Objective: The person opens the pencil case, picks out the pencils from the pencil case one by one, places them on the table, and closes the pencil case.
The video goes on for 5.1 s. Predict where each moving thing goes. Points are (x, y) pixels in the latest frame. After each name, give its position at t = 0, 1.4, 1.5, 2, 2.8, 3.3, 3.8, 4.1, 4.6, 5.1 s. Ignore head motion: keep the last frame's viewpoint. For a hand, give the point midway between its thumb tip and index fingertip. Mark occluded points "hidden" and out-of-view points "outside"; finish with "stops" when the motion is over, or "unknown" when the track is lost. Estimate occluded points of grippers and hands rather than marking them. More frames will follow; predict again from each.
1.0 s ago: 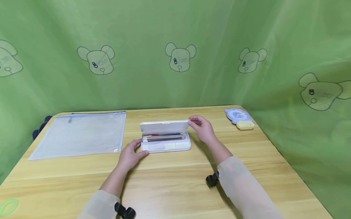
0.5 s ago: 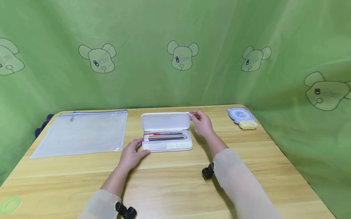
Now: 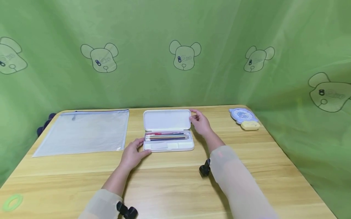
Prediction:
green pencil: hidden hidden hidden (166, 136) (172, 132) (207, 137) (226, 140) (225, 141) stops
right hand: (198, 113) (190, 131) (189, 133) (188, 135) (197, 132) (227, 136) (242, 140) (241, 140) (240, 139) (224, 131)

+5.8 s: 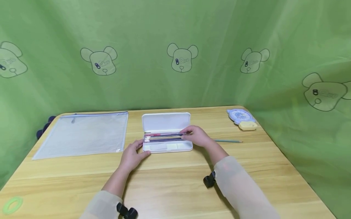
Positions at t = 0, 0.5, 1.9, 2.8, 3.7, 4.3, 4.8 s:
yellow pencil: (166, 138) (166, 138) (197, 134) (224, 144) stops
right hand: (190, 135) (186, 137) (214, 135) (243, 146) (240, 142) (217, 135) (194, 134)

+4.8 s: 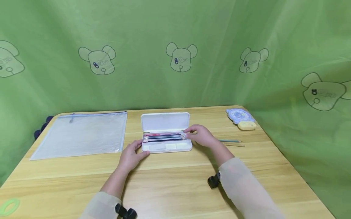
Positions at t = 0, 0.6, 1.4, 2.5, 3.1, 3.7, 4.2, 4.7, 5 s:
dark patterned pencil: hidden hidden (166, 137) (195, 133) (222, 143) (224, 147) stops
right hand: (194, 134) (187, 136) (186, 137) (215, 134) (240, 145) (243, 149) (239, 145) (216, 136) (201, 136)

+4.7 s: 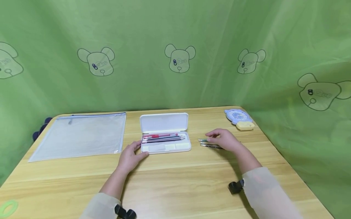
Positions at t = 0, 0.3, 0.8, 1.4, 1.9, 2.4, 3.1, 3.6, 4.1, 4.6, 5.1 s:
dark striped pencil: hidden hidden hidden (163, 138) (163, 137) (166, 135) (203, 136) (223, 148) (226, 152) (225, 153) (223, 152)
right hand: (215, 137) (199, 136) (186, 135) (185, 137) (185, 137) (189, 135) (223, 138) (242, 150) (245, 154) (244, 155) (229, 144)

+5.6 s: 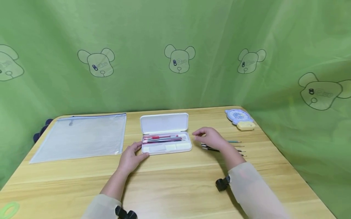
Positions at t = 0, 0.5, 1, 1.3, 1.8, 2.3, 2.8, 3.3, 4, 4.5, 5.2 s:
teal blue pencil: hidden hidden (163, 139) (163, 138) (163, 137) (180, 133) (210, 140) (226, 151) (228, 157) stops
right hand: (202, 136) (187, 136) (186, 137) (186, 137) (188, 136) (204, 134) (229, 141) (245, 153) (248, 159) (242, 153) (210, 141)

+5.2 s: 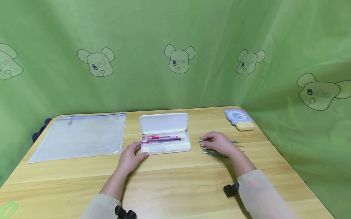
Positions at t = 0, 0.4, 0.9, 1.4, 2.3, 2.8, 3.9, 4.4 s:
red pencil: (163, 141) (163, 141) (163, 141) (163, 141) (165, 137) (183, 133) (222, 155) (225, 160)
right hand: (209, 141) (193, 136) (186, 137) (186, 138) (188, 137) (206, 135) (243, 159) (247, 163)

